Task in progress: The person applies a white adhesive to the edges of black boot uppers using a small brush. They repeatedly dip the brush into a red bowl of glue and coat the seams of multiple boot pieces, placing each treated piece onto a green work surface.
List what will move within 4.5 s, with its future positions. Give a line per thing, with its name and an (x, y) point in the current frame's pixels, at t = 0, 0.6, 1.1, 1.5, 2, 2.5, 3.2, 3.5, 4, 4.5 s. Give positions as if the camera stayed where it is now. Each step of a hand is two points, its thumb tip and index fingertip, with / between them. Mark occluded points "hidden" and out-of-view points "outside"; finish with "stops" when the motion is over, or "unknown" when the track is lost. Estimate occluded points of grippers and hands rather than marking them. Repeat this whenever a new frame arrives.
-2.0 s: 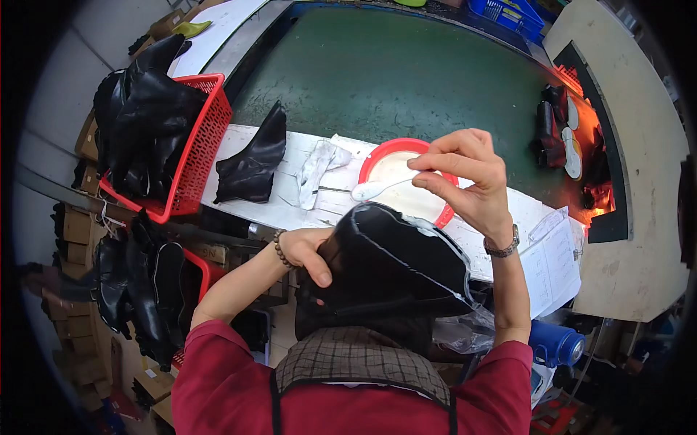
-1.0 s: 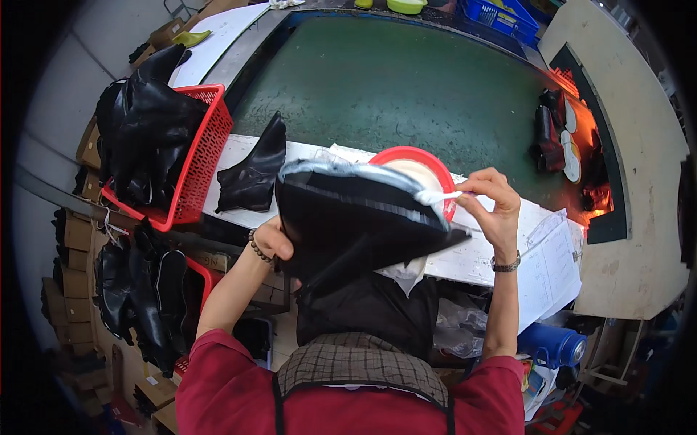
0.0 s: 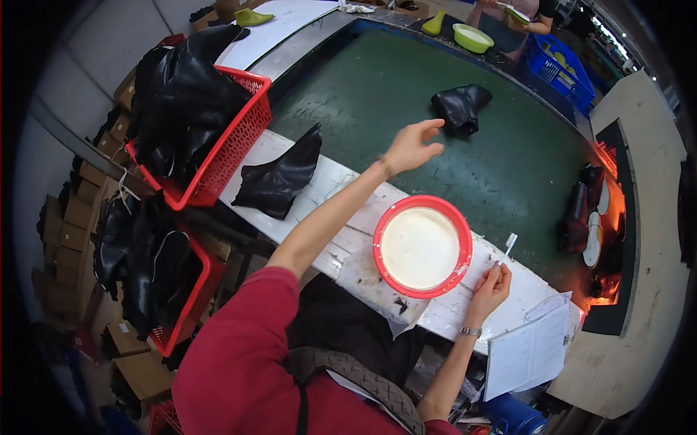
black leather boot upper: (279, 179) (273, 179) (322, 279) (342, 258) (351, 254) (391, 163) (352, 199) (366, 211) (355, 204) (299, 177)
white and purple toothbrush: (504, 256) (454, 268) (438, 267) (431, 271) (430, 212) (365, 248) (457, 265) (462, 261) (462, 264) (454, 258)
left hand: (439, 150)/(437, 119) (293, 172)/(289, 125) (348, 273)/(350, 261) (364, 233)/(365, 224) (367, 226)/(365, 211) (363, 162)/(377, 128) (336, 266)/(321, 180) (343, 274)/(337, 191) (344, 267)/(319, 188) (301, 216)/(280, 186)
right hand: (497, 266)/(494, 264) (459, 272)/(462, 266) (451, 270)/(452, 259) (436, 276)/(441, 267) (433, 224)/(440, 211) (376, 252)/(368, 223) (461, 269)/(464, 267) (468, 272)/(472, 267) (462, 274)/(464, 269) (455, 270)/(461, 265)

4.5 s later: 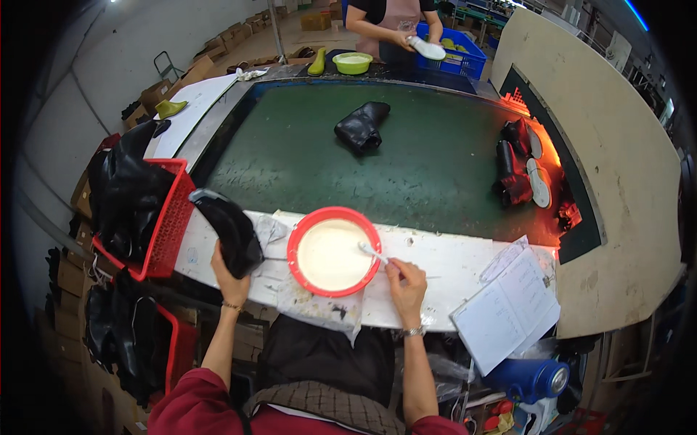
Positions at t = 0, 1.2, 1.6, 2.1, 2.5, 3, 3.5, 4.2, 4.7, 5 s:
black leather boot upper: (231, 231) (239, 233) (242, 240) (241, 236) (228, 220) (270, 216) (270, 217) (301, 259) (289, 218) (273, 193)
white and purple toothbrush: (381, 258) (396, 262) (407, 273) (404, 266) (390, 261) (381, 264) (385, 257) (360, 207) (355, 232) (333, 265)
left hand: (244, 264)/(218, 241) (247, 270)/(223, 242) (254, 273)/(226, 249) (252, 271)/(225, 246) (244, 261)/(213, 234) (261, 261)/(244, 226) (262, 263)/(243, 228) (273, 301)/(270, 259) (277, 271)/(260, 230) (276, 245)/(245, 209)
right hand: (387, 268)/(391, 262) (396, 270)/(400, 265) (405, 276)/(407, 273) (403, 272)/(404, 269) (393, 269)/(395, 262) (386, 268)/(391, 263) (391, 266)/(393, 260) (367, 214)/(367, 202) (360, 242)/(361, 230) (339, 271)/(339, 257)

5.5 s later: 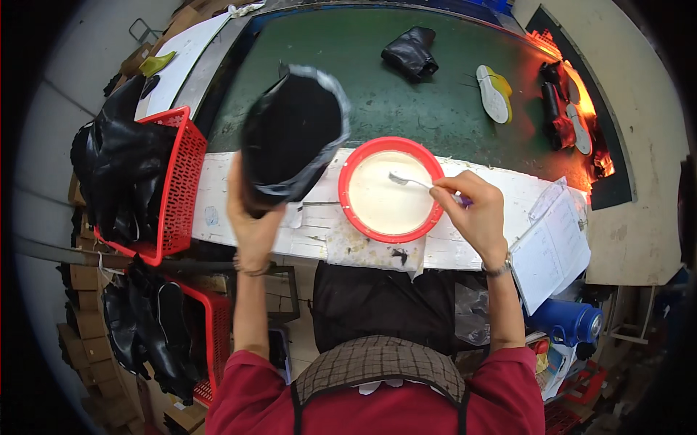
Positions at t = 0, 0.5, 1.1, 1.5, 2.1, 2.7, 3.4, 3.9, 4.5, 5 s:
black leather boot upper: (291, 136) (317, 205) (336, 223) (361, 237) (335, 221) (331, 171) (427, 100) (444, 110) stops
white and purple toothbrush: (430, 188) (418, 163) (401, 163) (404, 166) (421, 172) (433, 151) (447, 192) (463, 199) stops
left hand: (282, 199)/(243, 152) (258, 260)/(279, 212) (267, 279)/(301, 224) (292, 282)/(329, 219) (265, 284)/(294, 225) (300, 224)/(287, 170) (389, 104)/(406, 86) (333, 117)/(344, 95) (307, 125)/(313, 111) (305, 124)/(312, 114)
right hand: (436, 192)/(439, 185) (426, 168)/(428, 155) (409, 167)/(408, 159) (419, 170)/(414, 161) (425, 177)/(424, 162) (442, 160)/(442, 146) (453, 192)/(454, 192) (523, 335)/(524, 337) (510, 365)/(512, 360) (513, 363)/(512, 361)

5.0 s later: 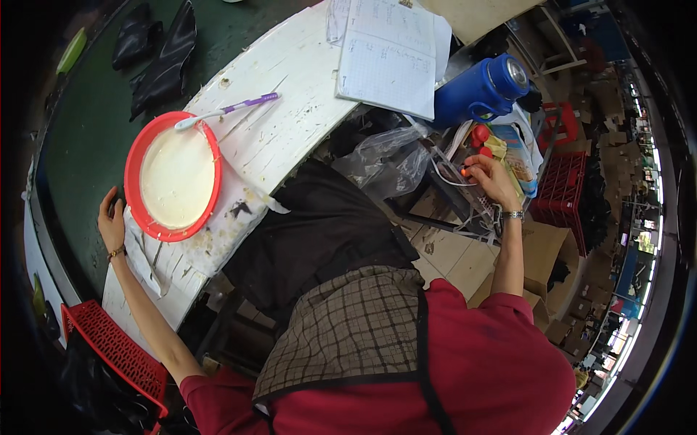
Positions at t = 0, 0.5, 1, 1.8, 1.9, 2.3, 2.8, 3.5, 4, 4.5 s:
blue ballpoint pen: hidden hidden (480, 142) (363, 62) (363, 58) (380, 64) (389, 70) stops
right hand: (468, 169)/(465, 168) (467, 176)/(466, 167) (487, 143)/(488, 141) (364, 64)/(357, 44) (369, 66)/(359, 53) (381, 49)/(383, 40) (363, 58)/(364, 61) stops

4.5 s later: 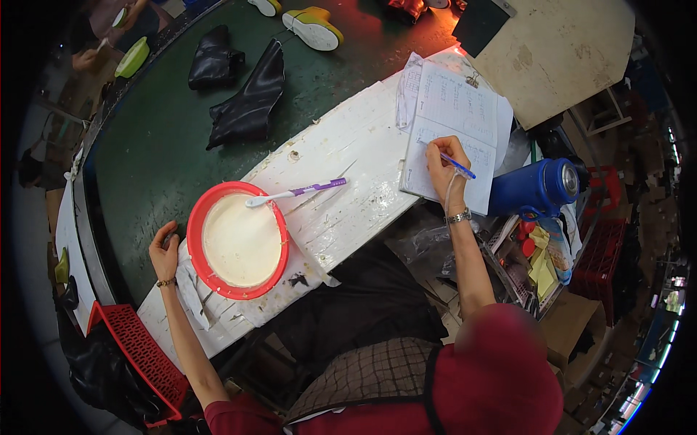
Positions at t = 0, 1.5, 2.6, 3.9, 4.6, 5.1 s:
black leather boot upper: hidden hidden (179, 340) (233, 337) (282, 339) (290, 337)
white and purple toothbrush: (296, 191) (296, 191) (284, 195) (304, 194) (284, 227) (274, 231)
left hand: (174, 237)/(173, 223) (154, 319)/(175, 317) (159, 330)/(158, 325) (226, 333)/(209, 314) (262, 317)/(253, 300) (280, 323)/(274, 298)
right hand: (430, 144)/(432, 146) (462, 161)/(473, 168) (302, 188)/(303, 183) (313, 189)/(306, 173) (265, 307)/(270, 304) (280, 240)/(278, 235)

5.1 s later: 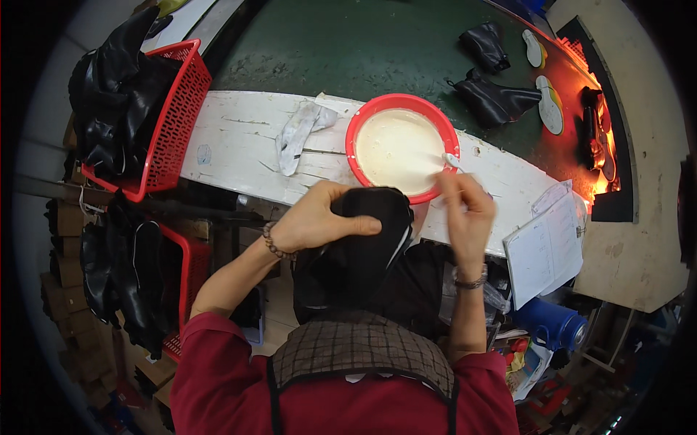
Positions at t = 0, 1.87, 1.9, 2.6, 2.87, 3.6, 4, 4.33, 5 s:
black leather boot upper: (359, 248) (344, 232) (343, 232) (342, 227) (334, 228) (329, 233) (319, 205) (321, 216) (312, 189)
white and purple toothbrush: (462, 174) (403, 161) (405, 160) (404, 176) (417, 172) (396, 168) (440, 158) (444, 161) (402, 172)
left hand: (379, 229)/(378, 210) (361, 187)/(359, 181) (360, 188)/(359, 182) (368, 182)/(366, 181) (363, 184)/(361, 184) (362, 199)/(363, 191) (339, 169)/(338, 159) (354, 187)/(346, 176) (334, 145)/(331, 138)
right hand: (441, 182)/(439, 177) (378, 180)/(384, 168) (377, 182)/(382, 171) (396, 195)/(381, 179) (430, 180)/(426, 167) (410, 172)/(412, 162) (448, 163)/(450, 156) (448, 168)/(450, 158) (409, 176)/(411, 165)

